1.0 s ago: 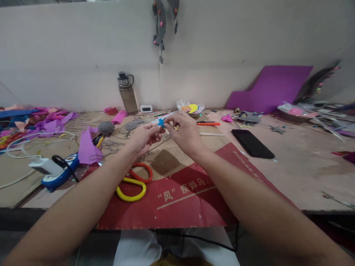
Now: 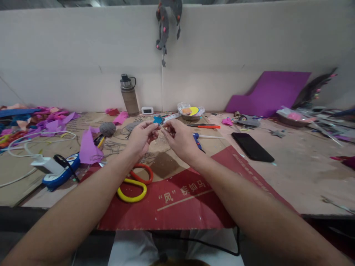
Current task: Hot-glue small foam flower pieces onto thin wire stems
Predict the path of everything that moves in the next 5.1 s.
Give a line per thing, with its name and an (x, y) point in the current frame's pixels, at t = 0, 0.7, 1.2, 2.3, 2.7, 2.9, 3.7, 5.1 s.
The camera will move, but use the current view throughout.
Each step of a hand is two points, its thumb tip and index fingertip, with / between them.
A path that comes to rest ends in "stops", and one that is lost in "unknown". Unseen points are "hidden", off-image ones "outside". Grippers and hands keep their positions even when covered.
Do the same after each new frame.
small blue foam star with thin stem: (158, 120) (157, 119) (162, 124) (150, 118) (151, 120) (152, 120) stops
blue hot glue gun: (195, 137) (195, 137) (195, 137) (189, 126) (184, 118) (180, 121) stops
left hand: (160, 124)/(155, 125) (155, 124)/(153, 125) (161, 124)/(159, 128) (148, 118)/(147, 123) (150, 121)/(148, 125) (151, 121)/(149, 126) stops
right hand: (164, 129)/(164, 130) (161, 131)/(162, 135) (167, 125)/(170, 130) (190, 135)/(190, 134) (180, 133)/(178, 126) (178, 136)/(176, 127) (178, 137)/(175, 126) (178, 136)/(176, 123)

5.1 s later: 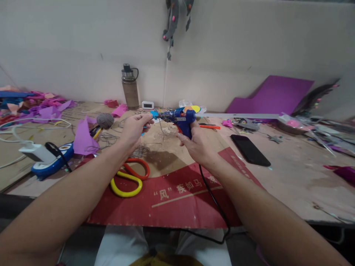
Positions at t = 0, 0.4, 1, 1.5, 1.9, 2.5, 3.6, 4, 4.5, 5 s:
small blue foam star with thin stem: (154, 114) (154, 114) (154, 114) (155, 115) (154, 114) (156, 116) (163, 119) stops
blue hot glue gun: (183, 118) (183, 119) (182, 118) (183, 118) (186, 118) (189, 129) (199, 136) stops
left hand: (154, 114)/(151, 120) (153, 113)/(151, 120) (155, 114)/(152, 121) (154, 115)/(152, 120) (153, 115)/(151, 119) (155, 117)/(152, 119) (163, 121)/(159, 119) (165, 123)/(162, 121) stops
right hand: (178, 133)/(177, 120) (178, 133)/(177, 121) (177, 133)/(176, 121) (178, 133)/(177, 120) (179, 132)/(178, 122) (188, 138)/(191, 139) (169, 122)/(169, 123) stops

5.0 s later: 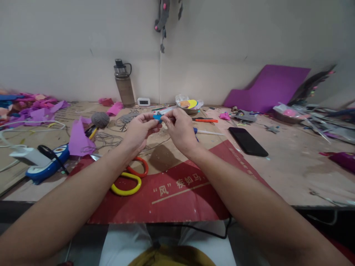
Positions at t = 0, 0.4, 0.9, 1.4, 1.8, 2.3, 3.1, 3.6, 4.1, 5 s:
small blue foam star with thin stem: (158, 117) (157, 116) (156, 116) (161, 117) (159, 121) (157, 119) (158, 120) (161, 124) (160, 128) (159, 128)
left hand: (160, 121)/(156, 117) (160, 120)/(155, 116) (159, 120)/(154, 115) (161, 120)/(161, 117) (164, 125)/(162, 125) (161, 122)/(159, 123) (162, 123)/(161, 124) (164, 124)/(162, 126) (163, 128)/(161, 131) (162, 127)/(160, 129)
right hand: (164, 116)/(167, 121) (162, 118)/(165, 122) (161, 119)/(165, 121) (165, 116)/(167, 121) (163, 122)/(166, 125) (164, 123)/(164, 121) (165, 121)/(163, 124) (166, 123)/(167, 126) (165, 127)/(166, 131) (164, 125)/(166, 130)

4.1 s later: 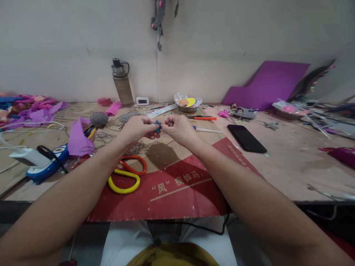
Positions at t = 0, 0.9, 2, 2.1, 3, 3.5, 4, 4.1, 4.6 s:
small blue foam star with thin stem: (158, 127) (157, 127) (158, 128) (157, 127) (151, 118) (148, 115) (146, 111) stops
blue hot glue gun: (194, 128) (194, 128) (194, 128) (194, 128) (194, 128) (194, 128) (183, 130) (184, 129) (188, 110)
left hand: (161, 127)/(159, 129) (160, 126)/(157, 127) (161, 128)/(159, 128) (159, 127)/(157, 128) (153, 116)/(150, 117) (151, 115)/(150, 116) (149, 112)/(147, 113) stops
right hand: (163, 126)/(163, 130) (161, 123)/(164, 128) (160, 123)/(164, 129) (160, 122)/(163, 128) (156, 127)/(156, 133) (157, 130)/(162, 138) (186, 138)/(188, 135) (188, 138)/(187, 137) (185, 125)/(188, 117)

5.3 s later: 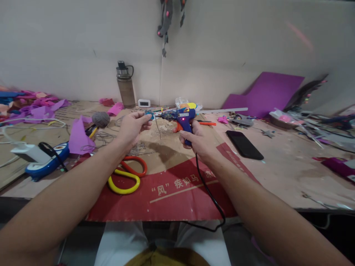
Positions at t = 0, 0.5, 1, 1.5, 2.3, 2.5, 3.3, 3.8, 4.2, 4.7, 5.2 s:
small blue foam star with thin stem: (150, 115) (152, 117) (152, 117) (152, 118) (152, 117) (152, 117) (151, 118) (153, 118) (156, 118) (159, 122) (161, 123)
blue hot glue gun: (183, 117) (183, 117) (182, 117) (182, 117) (182, 118) (182, 118) (186, 126) (188, 129) (195, 133) stops
left hand: (153, 115)/(149, 118) (156, 117)/(152, 120) (156, 118)/(152, 121) (156, 118)/(152, 120) (156, 117)/(151, 120) (156, 117)/(152, 120) (155, 118)/(149, 118) (156, 119)/(152, 121) (160, 121)/(158, 118) (161, 121)/(160, 120) (164, 122)/(160, 120)

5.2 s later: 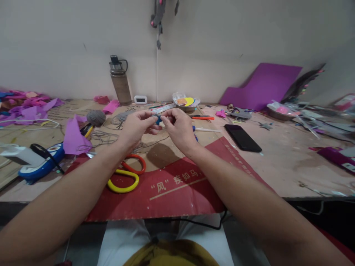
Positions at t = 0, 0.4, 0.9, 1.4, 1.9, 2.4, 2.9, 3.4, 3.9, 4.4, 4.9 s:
small blue foam star with thin stem: (158, 119) (157, 119) (157, 121) (157, 122) (159, 123) (159, 127) (157, 128) (159, 127) (162, 130) (160, 129) (160, 125)
left hand: (161, 118)/(157, 116) (160, 117)/(156, 117) (159, 118)/(156, 118) (159, 119)/(156, 119) (160, 120)/(159, 122) (158, 125)/(158, 127) (156, 125)/(155, 127) (158, 123)/(158, 125) (160, 129)/(162, 127) (157, 128)/(158, 131) (160, 124)/(158, 125)
right hand: (163, 117)/(164, 120) (163, 118)/(164, 121) (162, 118)/(164, 122) (161, 118)/(162, 120) (164, 119)/(164, 122) (163, 123)/(162, 125) (162, 124)/(162, 123) (163, 123)/(162, 125) (166, 126)/(165, 130) (164, 126)/(162, 125) (164, 125)/(164, 127)

